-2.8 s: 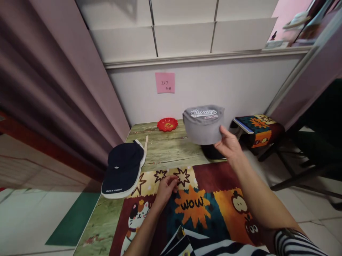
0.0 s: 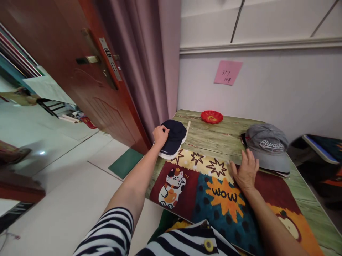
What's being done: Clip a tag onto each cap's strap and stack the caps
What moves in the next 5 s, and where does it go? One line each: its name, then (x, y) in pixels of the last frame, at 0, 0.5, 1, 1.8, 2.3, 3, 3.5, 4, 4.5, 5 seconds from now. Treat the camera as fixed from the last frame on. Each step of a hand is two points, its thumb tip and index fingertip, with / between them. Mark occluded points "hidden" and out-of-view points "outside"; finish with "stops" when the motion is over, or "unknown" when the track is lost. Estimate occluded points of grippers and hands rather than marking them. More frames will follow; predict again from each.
navy blue cap: (173, 136) (183, 130) (212, 165) (217, 162) (220, 165) (215, 165) stops
left hand: (168, 130)/(167, 132) (178, 122)/(176, 125) (196, 141)/(200, 143) (202, 158)/(206, 148) (214, 161)/(214, 154) (205, 160)/(206, 157) (205, 167)/(208, 160) (207, 161)/(208, 161) (219, 162)/(212, 162) (208, 157)/(204, 157)
right hand: (232, 161)/(242, 151) (219, 143)/(209, 147) (233, 139)/(225, 138) (226, 162)/(226, 161) (235, 161)/(230, 154) (223, 160)/(221, 159) (224, 163)/(224, 163) (219, 161)/(215, 158) (215, 161)/(214, 161) (228, 160)/(222, 163)

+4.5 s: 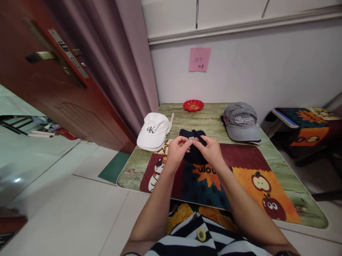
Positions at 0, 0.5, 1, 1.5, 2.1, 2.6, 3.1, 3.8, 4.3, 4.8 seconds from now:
left hand: (194, 140)/(189, 142) (184, 138)/(182, 140) (188, 140)/(186, 141) (189, 140)/(186, 141) (193, 142)/(191, 143) (190, 141)/(187, 142) (192, 143)/(190, 143) (193, 145)/(191, 144) (194, 147)/(191, 139) (186, 146)/(184, 145)
right hand: (192, 141)/(193, 142) (201, 136)/(197, 141) (196, 141)/(195, 144) (196, 141)/(195, 144) (199, 140)/(199, 143) (197, 144)/(198, 145) (201, 144)/(199, 146) (197, 143)/(196, 147) (194, 146)/(194, 147) (209, 140)/(203, 144)

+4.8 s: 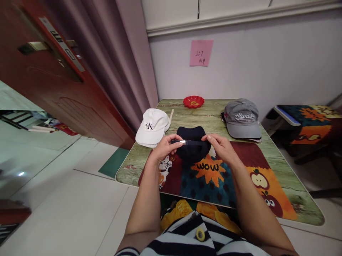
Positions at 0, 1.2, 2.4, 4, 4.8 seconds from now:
navy blue cap: (192, 144) (194, 139) (247, 80) hidden (242, 115)
left hand: (184, 143)/(183, 142) (166, 127)/(168, 125) (194, 142)/(195, 143) (195, 144)/(195, 145) (152, 116)/(147, 117)
right hand: (208, 137)/(202, 141) (218, 131)/(214, 126) (257, 99)/(256, 98) unknown

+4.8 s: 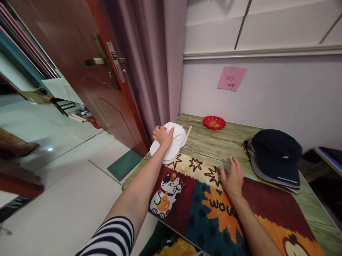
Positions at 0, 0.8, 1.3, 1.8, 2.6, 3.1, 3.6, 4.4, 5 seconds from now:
white CK logo cap: (171, 141) (182, 135) (218, 169) (232, 175) (223, 178) (215, 179) (214, 176) (212, 178) (211, 178)
left hand: (173, 130)/(167, 130) (174, 126)/(172, 129) (194, 140)/(202, 148) (213, 151)/(214, 147) (208, 161)/(205, 157) (209, 163)/(211, 154) (209, 163)/(208, 158) (207, 160)/(202, 161) (207, 162)/(203, 161)
right hand: (222, 167)/(228, 159) (218, 155)/(213, 151) (246, 138)/(235, 138) (262, 157)/(260, 156) (235, 168)/(232, 165) (212, 165)/(210, 161) (216, 163)/(214, 164) (218, 165)/(214, 168) (217, 169)/(213, 170)

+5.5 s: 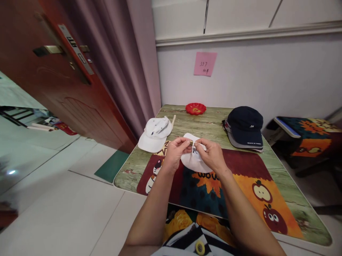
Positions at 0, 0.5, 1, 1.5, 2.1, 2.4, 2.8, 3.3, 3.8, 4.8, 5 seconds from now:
white CK logo cap: (194, 153) (196, 154) (196, 153) (197, 153) (197, 153) (196, 153) (200, 154) (196, 155) (201, 157) (222, 113) (256, 89)
left hand: (192, 141)/(189, 142) (194, 143)/(192, 145) (190, 143)/(187, 143) (193, 147)/(193, 142) (186, 146)/(190, 143) (181, 151)/(185, 146) (172, 133)/(182, 133) (170, 136)/(188, 133) (178, 136)/(194, 132) (190, 134)/(195, 140) (196, 147)/(196, 150)
right hand: (196, 144)/(194, 147) (198, 144)/(197, 147) (200, 150)/(198, 150) (202, 148)/(199, 150) (220, 153)/(210, 148) (211, 161)/(206, 153) (222, 142)/(216, 137) (216, 142)/(211, 137) (231, 141)/(216, 138) (241, 127)/(243, 121) (264, 113)/(267, 110)

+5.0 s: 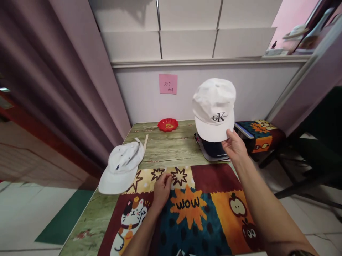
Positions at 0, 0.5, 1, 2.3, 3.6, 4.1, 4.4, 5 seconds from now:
white CK logo cap: (214, 110) (216, 130) (215, 137) hidden (198, 130) stops
off-white cap with small dark logo: (122, 166) (122, 166) (122, 166) (128, 166) (174, 171) (173, 141) (170, 158) (168, 161)
left hand: (172, 176)/(173, 178) (172, 176)/(174, 177) (172, 176)/(173, 177) (122, 151)/(124, 144) (147, 150)/(157, 153) (158, 135)/(158, 133) (163, 149)/(162, 148) (163, 154)/(161, 151)
right hand: (225, 132)/(226, 128) (231, 141)/(232, 140) (228, 148)/(232, 149) unknown

